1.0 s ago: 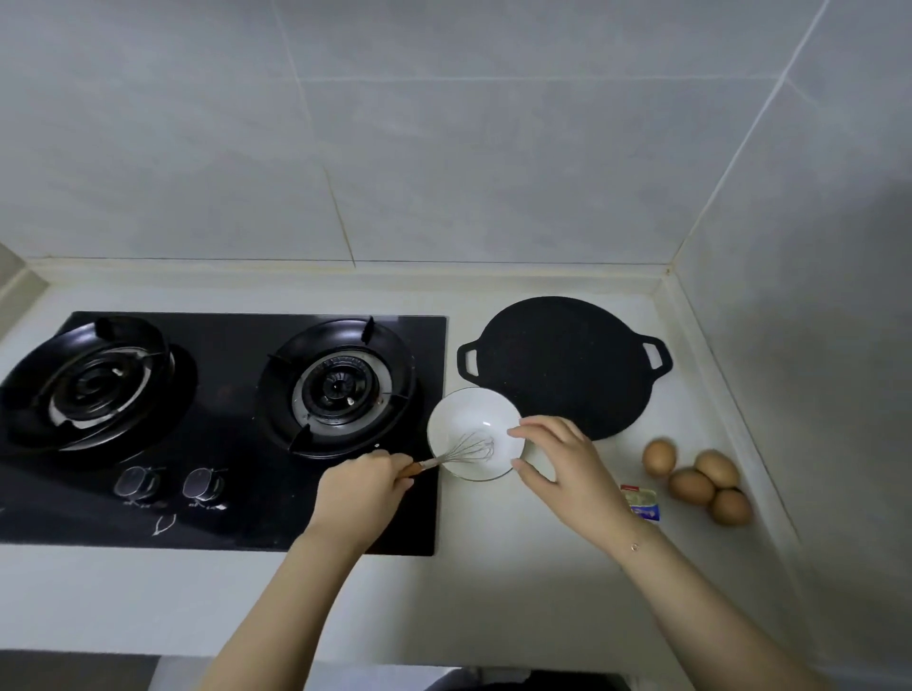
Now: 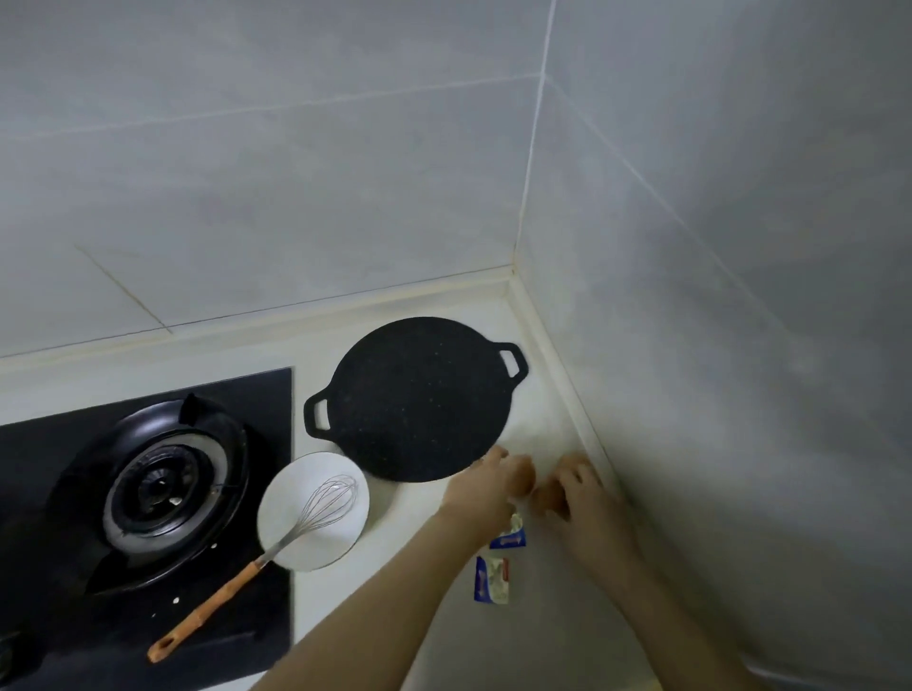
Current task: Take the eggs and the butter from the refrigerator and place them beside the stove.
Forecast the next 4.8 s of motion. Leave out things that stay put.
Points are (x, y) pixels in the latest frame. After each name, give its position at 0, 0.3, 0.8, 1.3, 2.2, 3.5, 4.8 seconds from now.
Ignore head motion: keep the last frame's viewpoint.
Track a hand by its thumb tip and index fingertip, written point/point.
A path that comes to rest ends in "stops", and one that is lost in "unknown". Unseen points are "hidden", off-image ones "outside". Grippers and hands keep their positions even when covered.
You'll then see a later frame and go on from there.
brown egg: (519, 474) (524, 471) (444, 509) (430, 507) (420, 511) stops
brown egg: (549, 497) (549, 489) (528, 486) (459, 498) stops
brown egg: (576, 471) (576, 471) (576, 471) (576, 471) (580, 474) (510, 482) (480, 483)
brown egg: (590, 510) (590, 510) (590, 510) (590, 510) (586, 506) (540, 484) (511, 474)
left hand: (507, 501)/(525, 462) (530, 481)/(532, 455) (455, 518)/(449, 482) (434, 511)/(430, 484) (569, 472)/(583, 434) (520, 469)/(500, 468) (486, 494)/(480, 456)
right hand: (550, 505)/(545, 490) (536, 496)/(536, 479) (514, 493)/(509, 459) (448, 506)/(438, 477) (578, 535)/(598, 481) (530, 490)/(527, 462) (505, 485)/(504, 448)

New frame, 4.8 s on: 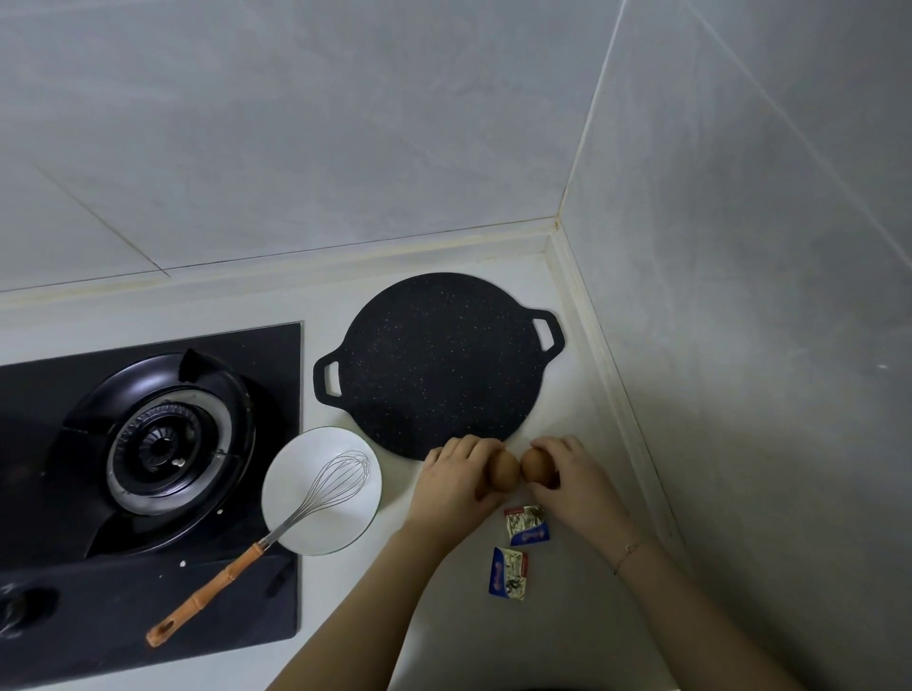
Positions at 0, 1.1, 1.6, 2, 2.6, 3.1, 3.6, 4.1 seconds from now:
brown egg: (537, 466) (557, 485) (557, 485) (557, 485) (595, 502) (543, 477) stops
small butter packet: (526, 524) (526, 524) (523, 533) (513, 543) stops
small butter packet: (509, 573) (508, 573) (491, 568) (483, 566) (476, 556) stops
left hand: (507, 486)/(503, 442) (526, 583)/(517, 551) (500, 579)/(484, 551) (496, 593)/(474, 552) (482, 578)/(470, 529) (449, 574)/(430, 529) (464, 582)/(437, 534) (458, 589)/(438, 541)
right hand: (529, 476)/(530, 434) (558, 520)/(562, 473) (530, 551)/(515, 514) (514, 570)/(514, 515) (579, 511)/(592, 478) (533, 487)/(528, 453) (529, 486)/(531, 445) (527, 492)/(532, 450)

